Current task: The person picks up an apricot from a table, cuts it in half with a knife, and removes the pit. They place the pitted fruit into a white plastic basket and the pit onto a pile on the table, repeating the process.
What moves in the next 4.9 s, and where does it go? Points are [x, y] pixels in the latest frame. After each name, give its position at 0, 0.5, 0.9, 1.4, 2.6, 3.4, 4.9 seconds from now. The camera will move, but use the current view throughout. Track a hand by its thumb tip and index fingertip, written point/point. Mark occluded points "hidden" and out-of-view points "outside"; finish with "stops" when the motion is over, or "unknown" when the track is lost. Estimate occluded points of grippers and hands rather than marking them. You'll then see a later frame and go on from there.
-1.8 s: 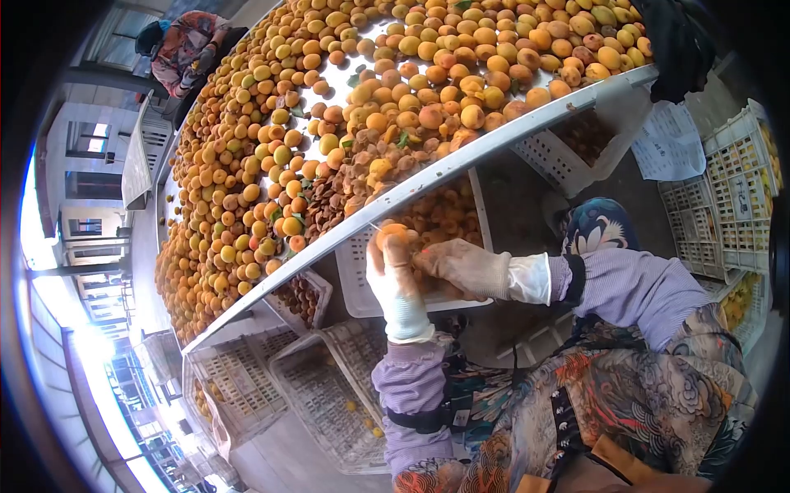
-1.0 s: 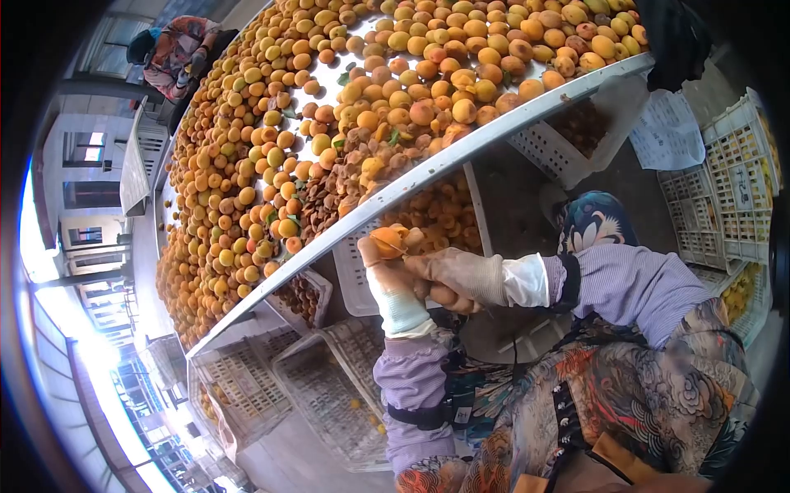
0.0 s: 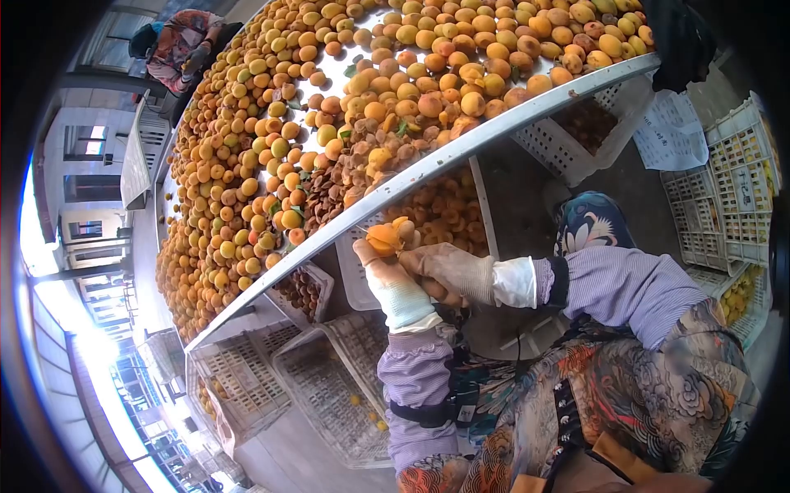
red-handled curved pitting knife: [402, 255] [411, 252] [427, 169] [453, 137] [461, 134] [412, 181] [462, 130]
orange apricot: [384, 238] [373, 250] [400, 241] [440, 243] [433, 236] [447, 252] [451, 238]
orange apricot half: [401, 227] [420, 121] stops
left hand: [354, 243]/[385, 225] [343, 253]/[377, 233] [363, 242]/[400, 223] [399, 230]/[445, 223] [392, 235]/[443, 226] [413, 226]/[443, 252] [472, 231]/[439, 212]
right hand: [403, 258]/[413, 281] [405, 247]/[417, 278] [417, 179]/[414, 204] [430, 150]/[426, 180] [438, 131]/[447, 155] [390, 193]/[400, 215] [435, 132]/[445, 159]

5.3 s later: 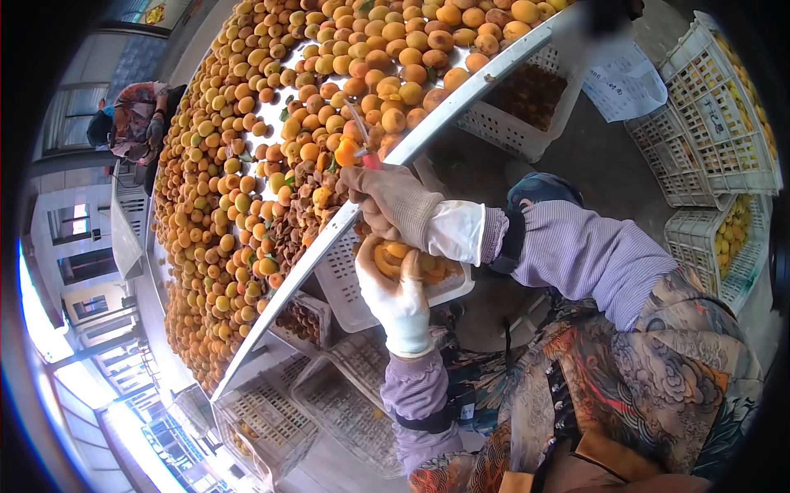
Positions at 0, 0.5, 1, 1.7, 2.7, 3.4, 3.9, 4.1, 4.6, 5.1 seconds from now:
red-handled curved pitting knife: [370, 160] [370, 169] [365, 157] [364, 215] [372, 222] [367, 232] [372, 210] stops
orange apricot: [391, 259] [393, 249] [395, 243] [366, 262] [370, 244] [370, 247] [374, 229] [378, 228] [376, 224] [378, 232]
left hand: [411, 252]/[376, 238] [402, 258]/[373, 234] [402, 249]/[378, 231] [375, 254]/[358, 247] [356, 247]/[361, 238] [359, 254]/[358, 244] [372, 251]/[363, 232] [373, 252]/[363, 233] [375, 251]/[360, 231] [365, 251]/[360, 234]
right hand: [344, 174]/[361, 197] [349, 178]/[356, 198] [337, 165]/[354, 191] [345, 233]/[352, 237] [372, 244]/[380, 234] [371, 255]/[376, 239] [371, 234]/[374, 227] [370, 237]/[373, 224] [365, 237]/[367, 228] [366, 245]/[365, 229]

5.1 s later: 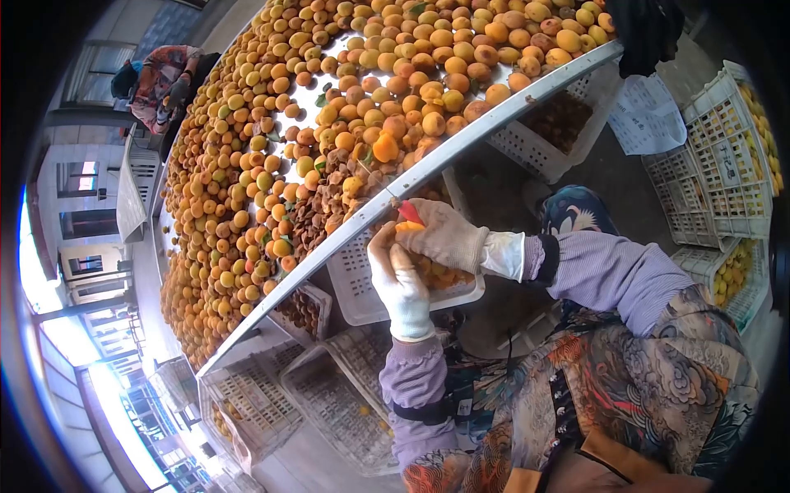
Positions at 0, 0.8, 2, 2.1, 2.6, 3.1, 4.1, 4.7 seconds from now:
red-handled curved pitting knife: [407, 211] [407, 216] [389, 224] [389, 220] [399, 183] [477, 89] [448, 145] [420, 132]
orange apricot: [409, 228] [410, 234] [391, 242] [388, 240] hidden hidden hidden hidden
left hand: [394, 244]/[390, 227] [391, 245]/[395, 235] [321, 273]/[329, 255] [309, 273]/[316, 256] [300, 220]/[289, 211] [390, 144]/[368, 141] [349, 224]/[334, 212] [327, 158]/[312, 150]
right hand: [397, 238]/[396, 223] [395, 244]/[395, 234] [379, 251]/[378, 223] [379, 256]/[381, 214] [380, 201]/[382, 195] [468, 88]/[447, 106] [437, 147]/[431, 169] [412, 138]/[404, 161]

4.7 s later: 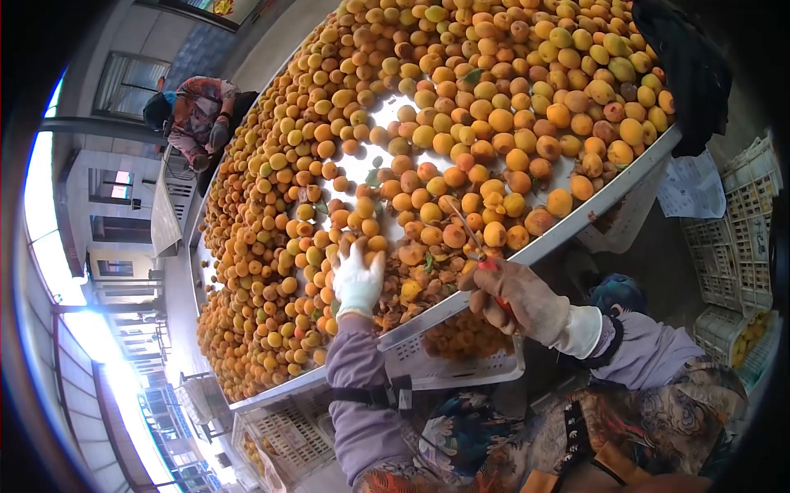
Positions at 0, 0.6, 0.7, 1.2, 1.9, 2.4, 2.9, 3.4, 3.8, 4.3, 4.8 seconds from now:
red-handled curved pitting knife: [486, 265] [503, 242] [510, 237] [521, 234] [474, 351] [444, 375] [445, 378] [443, 378] [445, 367] [436, 372] [436, 385]
yellow-green apricot: hidden [399, 145] [399, 145] [415, 139] [416, 334] [411, 354] [414, 358] [420, 357] [419, 358] [414, 366] [404, 376]
left hand: [383, 251]/[366, 239] [410, 156]/[388, 146] [413, 146]/[392, 130] [424, 148]/[406, 126] [394, 355]/[407, 324] [407, 377]/[396, 342] [406, 380]/[402, 342] [407, 379]/[413, 343] [407, 375]/[413, 349] [401, 381]/[412, 355] [394, 390]/[404, 369]
right hand: [479, 275]/[469, 292] [498, 244]/[484, 267] [504, 237]/[489, 261] [516, 237]/[498, 257] [471, 364]/[467, 370] [447, 383]/[452, 396] [446, 386]/[457, 396] [445, 386]/[457, 400] [447, 376]/[443, 380] [442, 389]/[443, 388] [443, 399]/[449, 407]

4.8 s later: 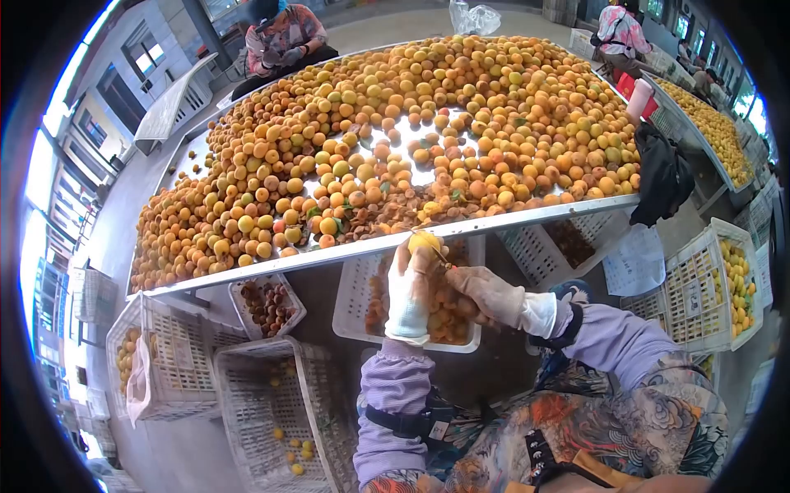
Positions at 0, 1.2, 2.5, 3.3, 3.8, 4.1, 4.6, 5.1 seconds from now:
red-handled curved pitting knife: [448, 266] [453, 272] [453, 275] [468, 288] [481, 248] [468, 229] [476, 233] [464, 239]
yellow-green apricot: [423, 246] [440, 252] [444, 255] [448, 256] [431, 249] [455, 255] hidden hidden
left hand: [418, 246]/[429, 238] [432, 247]/[449, 246] [430, 247]/[450, 251] [445, 252]/[455, 252] [428, 248]/[442, 243] [456, 253]/[441, 236] [455, 249]/[457, 252] [451, 249]/[467, 243]
right hand: [448, 284]/[446, 301] [456, 276]/[446, 294] [448, 287]/[438, 298] [472, 269]/[466, 301] [478, 257]/[472, 283] [467, 234]/[459, 242] [463, 234]/[460, 243] [455, 244]/[459, 246]

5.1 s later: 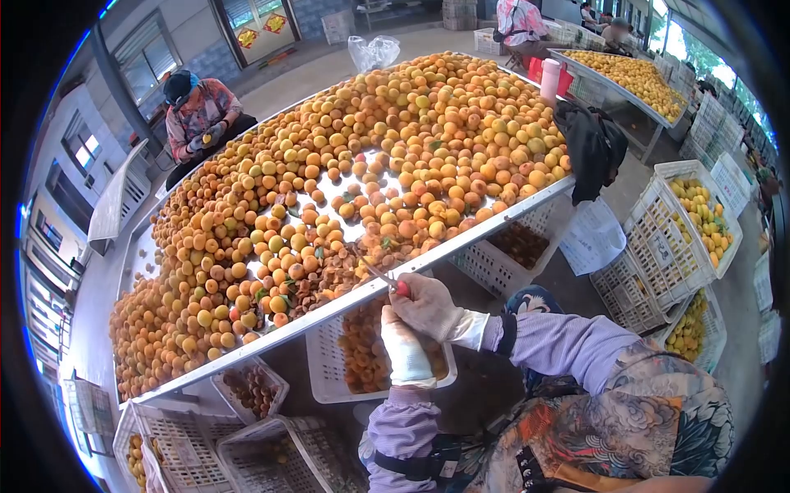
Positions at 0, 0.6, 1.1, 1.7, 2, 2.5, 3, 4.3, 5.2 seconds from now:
red-handled curved pitting knife: [400, 287] [406, 284] [391, 297] [390, 288] [389, 281] [424, 236] [424, 237] [427, 243] [456, 213]
yellow-green apricot: hidden hidden hidden [353, 337] [350, 337] [410, 320] [418, 320] [423, 314] [370, 264]
left hand: [391, 301]/[405, 289] [392, 304]/[402, 300] [382, 308]/[402, 303] [326, 331]/[362, 321] [319, 331]/[357, 321] [402, 311]/[412, 306] [400, 305]/[418, 311] [412, 301]/[422, 312] [360, 245]/[370, 263]
right hand: [393, 294]/[397, 295] [394, 291]/[398, 296] [389, 305]/[392, 301] [380, 299]/[381, 306] [377, 290]/[374, 299] [410, 246]/[409, 269] [411, 246]/[418, 267] [411, 245]/[422, 258] [438, 206]/[446, 225]

